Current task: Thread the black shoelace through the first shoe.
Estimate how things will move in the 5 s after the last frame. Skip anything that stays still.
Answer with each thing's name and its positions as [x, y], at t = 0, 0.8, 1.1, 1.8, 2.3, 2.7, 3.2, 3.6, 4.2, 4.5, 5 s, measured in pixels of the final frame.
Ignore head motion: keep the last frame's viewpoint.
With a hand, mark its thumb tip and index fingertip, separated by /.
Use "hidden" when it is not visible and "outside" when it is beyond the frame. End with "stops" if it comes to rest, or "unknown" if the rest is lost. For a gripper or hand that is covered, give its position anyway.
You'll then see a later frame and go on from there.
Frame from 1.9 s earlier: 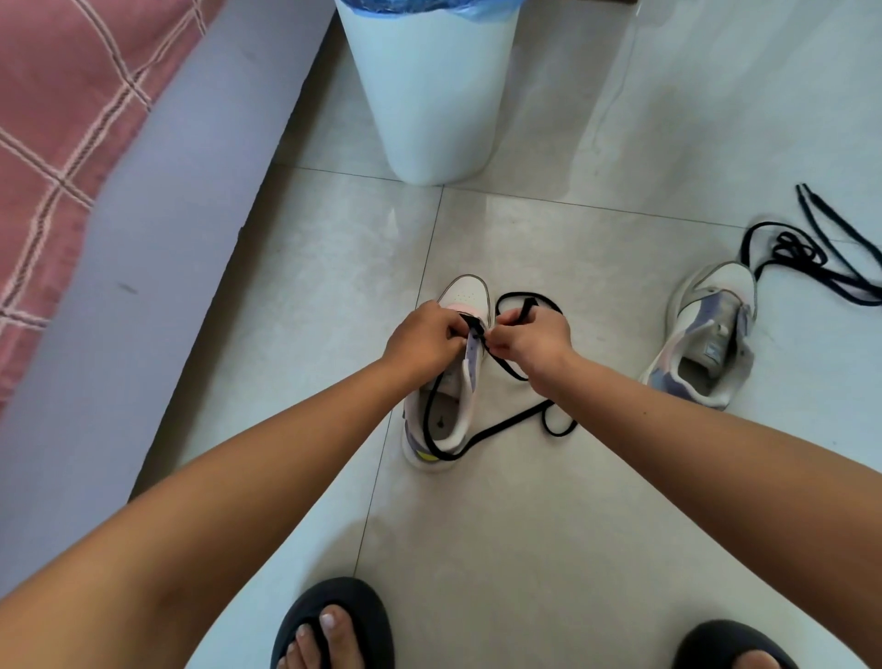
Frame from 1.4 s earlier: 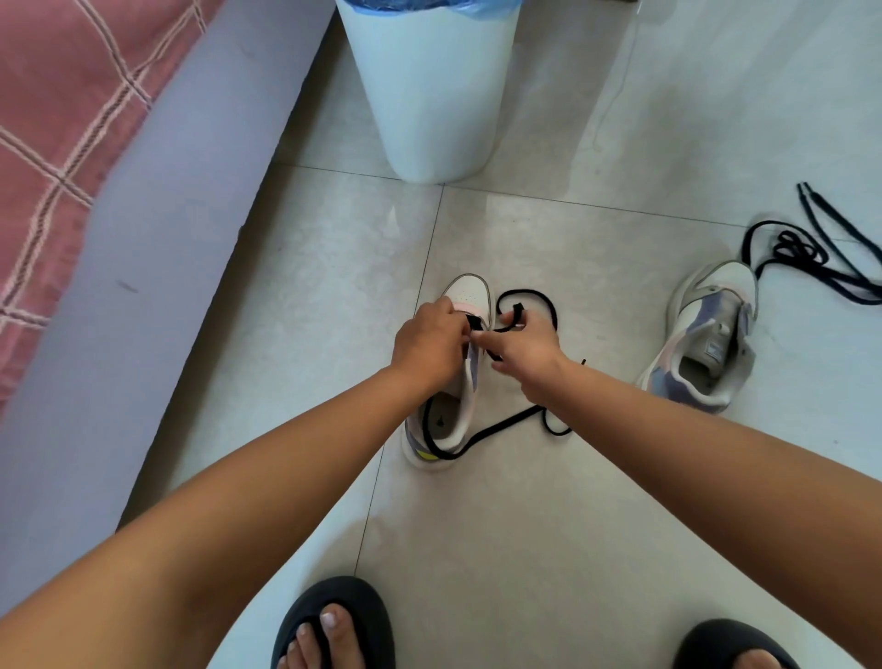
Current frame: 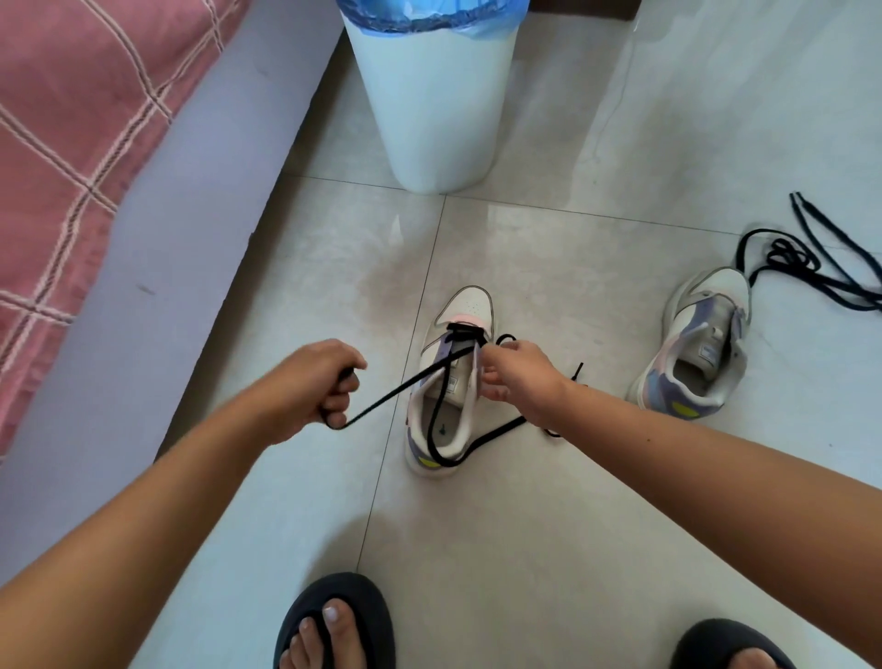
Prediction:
white and purple sneaker: [449, 379] [454, 382] [451, 382] [449, 383] [453, 384] [473, 375] [472, 375] [471, 380] [471, 387] [475, 391] [489, 389]
black shoelace: [452, 357] [488, 335] [491, 343] [489, 341] [461, 341] [466, 357] [470, 349] [480, 338] [461, 360] [471, 369] [462, 356]
left hand: [353, 350]/[362, 362] [450, 343]/[444, 337] [457, 339]/[448, 355] [447, 339]/[440, 362] [426, 334]/[425, 348] [334, 381]/[311, 388] [411, 346]/[400, 338] [478, 343]/[461, 354] [438, 380]/[439, 395] [449, 404]/[432, 423] [398, 359]/[394, 380]
right hand: [477, 357]/[484, 356] [568, 301]/[567, 285] [547, 335]/[557, 343] [587, 279]/[575, 311] [477, 370]/[497, 368] [506, 357]/[524, 357] [505, 317]/[514, 322] [503, 339]/[523, 335] [509, 368]/[527, 357] [506, 375]/[495, 343] [518, 367]/[507, 344]

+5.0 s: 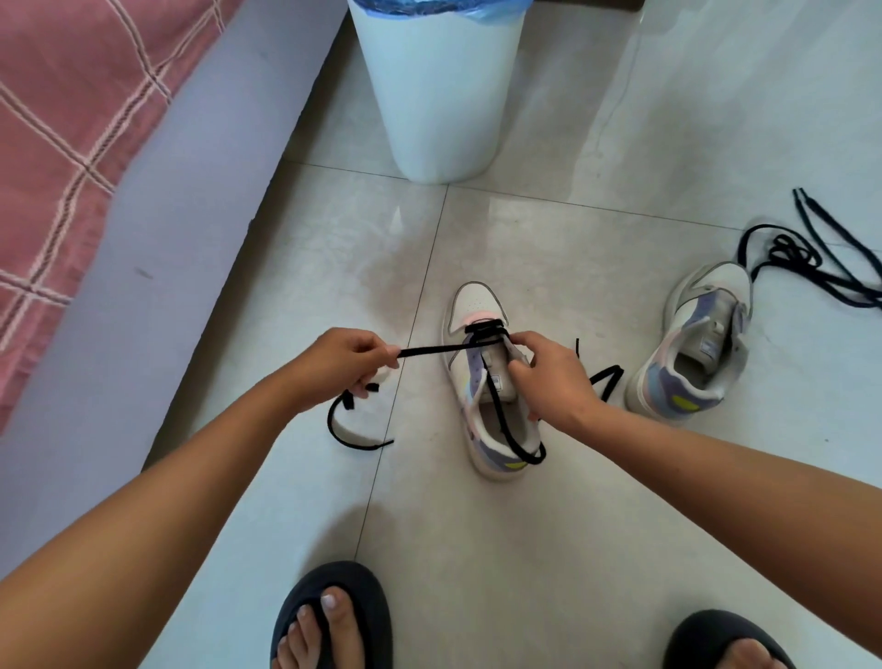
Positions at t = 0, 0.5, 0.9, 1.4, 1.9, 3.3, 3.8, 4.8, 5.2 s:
white and purple sneaker: [489, 381] [491, 378] [490, 372] [490, 373] [501, 371] [509, 363] [503, 393] [507, 364] [509, 364]
black shoelace: [463, 346] [475, 348] [460, 345] [461, 343] [463, 340] [463, 311] [409, 330] [486, 319] [489, 318]
left hand: [398, 348]/[394, 369] [405, 414]/[388, 420] [375, 390]/[364, 397] [361, 385]/[347, 396] [364, 347]/[378, 379] [301, 318]/[316, 318] [400, 339]/[408, 356] [481, 326]/[476, 319] [490, 330]/[483, 328]
right hand: [519, 358]/[507, 335] [509, 358]/[505, 334] [516, 339]/[499, 318] [510, 322]/[512, 316] [529, 358]/[512, 335] [525, 291]/[528, 292] [407, 299]/[403, 315] [500, 332]/[496, 327] [502, 330]/[502, 326]

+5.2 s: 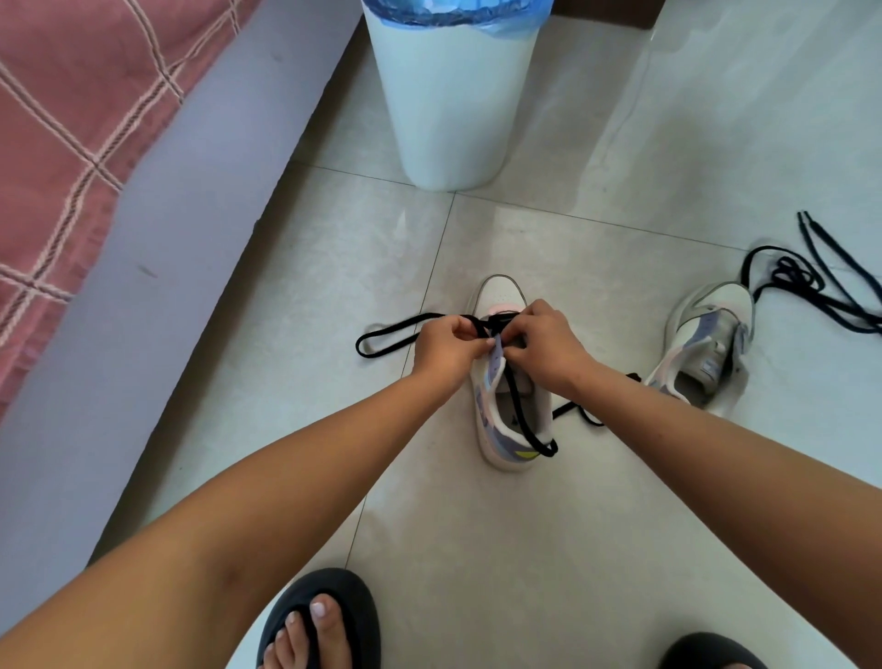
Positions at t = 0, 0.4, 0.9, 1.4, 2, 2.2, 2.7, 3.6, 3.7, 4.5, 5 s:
white and purple sneaker: [510, 377] [506, 376] [481, 362] [476, 363] stops
black shoelace: [491, 328] [484, 329] [494, 379] [482, 366] [480, 353] [481, 349] [479, 344] [476, 346] [475, 346] [469, 351] [475, 358]
left hand: [492, 340]/[484, 338] [505, 378]/[489, 351] [459, 364]/[452, 352] [457, 347]/[450, 349] [437, 309]/[434, 307] [434, 311]/[433, 318] [424, 270]/[426, 262] [414, 271]/[428, 269] [407, 271]/[421, 278] [399, 315]/[389, 309] [457, 374]/[438, 367]
right hand: [503, 342]/[503, 337] [508, 353]/[509, 342] [622, 538]/[627, 540] [497, 371]/[505, 357] [486, 359]/[491, 368] [496, 339]/[508, 362] [522, 359]/[513, 341] [508, 365]/[514, 358] [509, 365]/[514, 363] [512, 373]/[517, 374] [493, 394]/[506, 402]

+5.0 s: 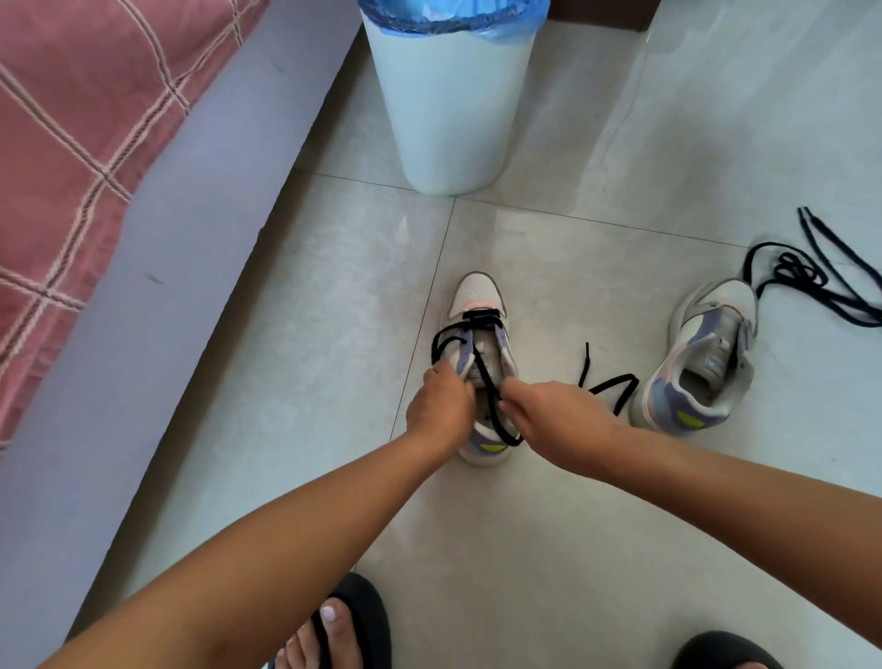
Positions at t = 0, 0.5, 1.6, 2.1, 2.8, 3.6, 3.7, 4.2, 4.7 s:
white and purple sneaker: [482, 370] [479, 369] [449, 351] [444, 358] [448, 350] [464, 365] stops
black shoelace: [480, 359] [496, 421] [450, 423] [434, 354] [475, 330] [662, 237] [637, 233] [456, 311] [468, 303]
left hand: [461, 376]/[442, 369] [459, 373]/[441, 372] [468, 386]/[462, 386] [347, 428]/[354, 417] [461, 350]/[452, 377] [629, 253]/[622, 290] [597, 234]/[588, 279] [431, 214]/[423, 253] [566, 170]/[555, 217]
right hand: [498, 394]/[511, 402] [603, 653]/[623, 635] [481, 561]/[482, 568] [446, 395]/[459, 400] [569, 319]/[581, 346] [703, 219]/[689, 210] [718, 224]/[706, 220] [772, 253]/[741, 257] [665, 304]/[668, 327]

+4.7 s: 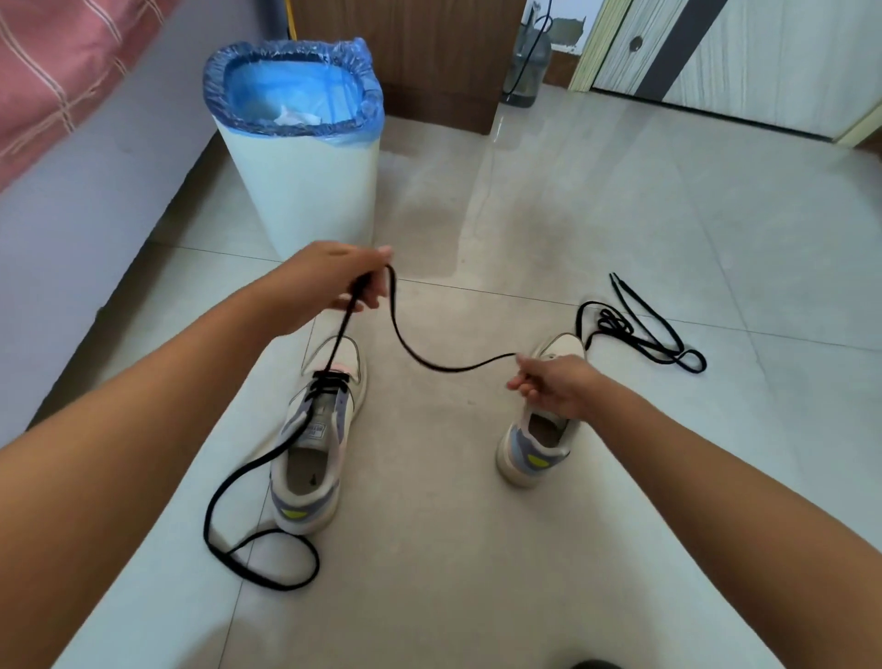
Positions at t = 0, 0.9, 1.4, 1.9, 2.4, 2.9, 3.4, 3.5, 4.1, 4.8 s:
white and purple sneaker: [318, 435] [311, 435] [309, 434] [314, 438] [332, 435] [336, 435] [355, 423] stops
black shoelace: [328, 375] [348, 395] [344, 389] [348, 392] [349, 390] [334, 390] [335, 440] [332, 445] [380, 388] [374, 387]
left hand: [399, 257]/[393, 297] [328, 402]/[335, 398] [329, 402]/[332, 392] [328, 403]/[331, 405] [333, 410]/[330, 416] [303, 396]/[312, 407] [206, 527]/[175, 555] [203, 513]/[181, 539] [365, 388]/[357, 388] [361, 398]/[353, 398]
right hand: [510, 361]/[512, 380] [355, 406]/[371, 397] [341, 402]/[349, 406] [333, 429]/[335, 425] [348, 423]/[357, 416] [357, 425]/[361, 419] [376, 410]/[395, 403] [373, 411]/[393, 403] [401, 397]/[396, 403] [410, 359]/[423, 374]

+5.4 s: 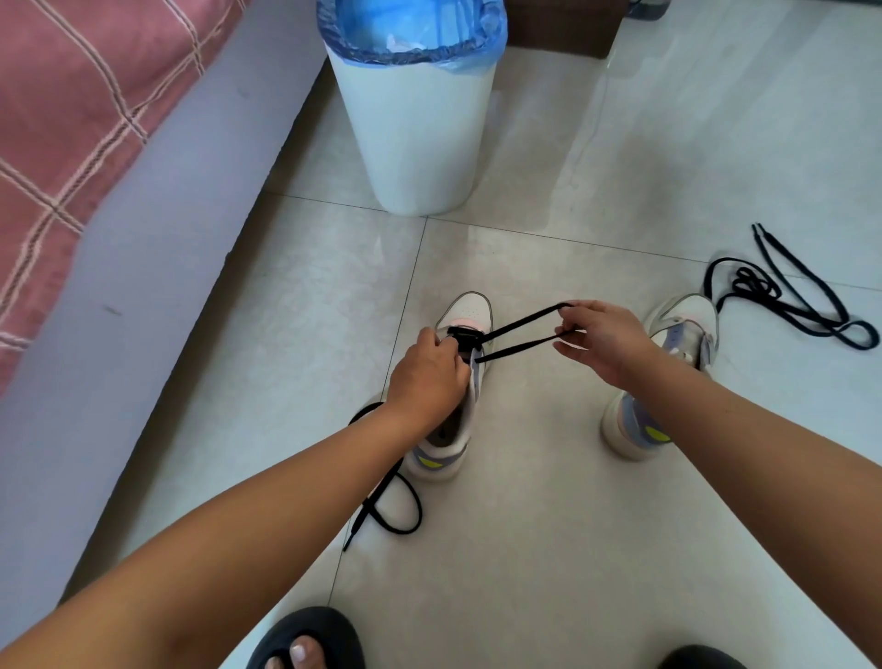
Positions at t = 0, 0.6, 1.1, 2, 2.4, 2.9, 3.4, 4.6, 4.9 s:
white and purple sneaker: [455, 389] [453, 390] [471, 388] [485, 383] [488, 388] [479, 395] stops
black shoelace: [482, 345] [465, 355] [479, 380] [453, 411] [494, 347] [467, 395] [482, 357] [499, 392] [510, 349]
left hand: [457, 348]/[447, 354] [443, 354]/[452, 364] [430, 409]/[466, 411] [326, 509]/[309, 516] [497, 362]/[484, 355] [495, 344]/[478, 372] [438, 324]/[413, 347] [464, 371]/[449, 395] [557, 402]/[551, 430]
right hand: [559, 314]/[557, 310] [470, 389]/[491, 389] [498, 385]/[516, 385] [519, 370]/[510, 359] [504, 373]/[512, 344] [489, 383]/[491, 342] [544, 272]/[542, 311] [598, 410]/[623, 428] [528, 356]/[510, 415]

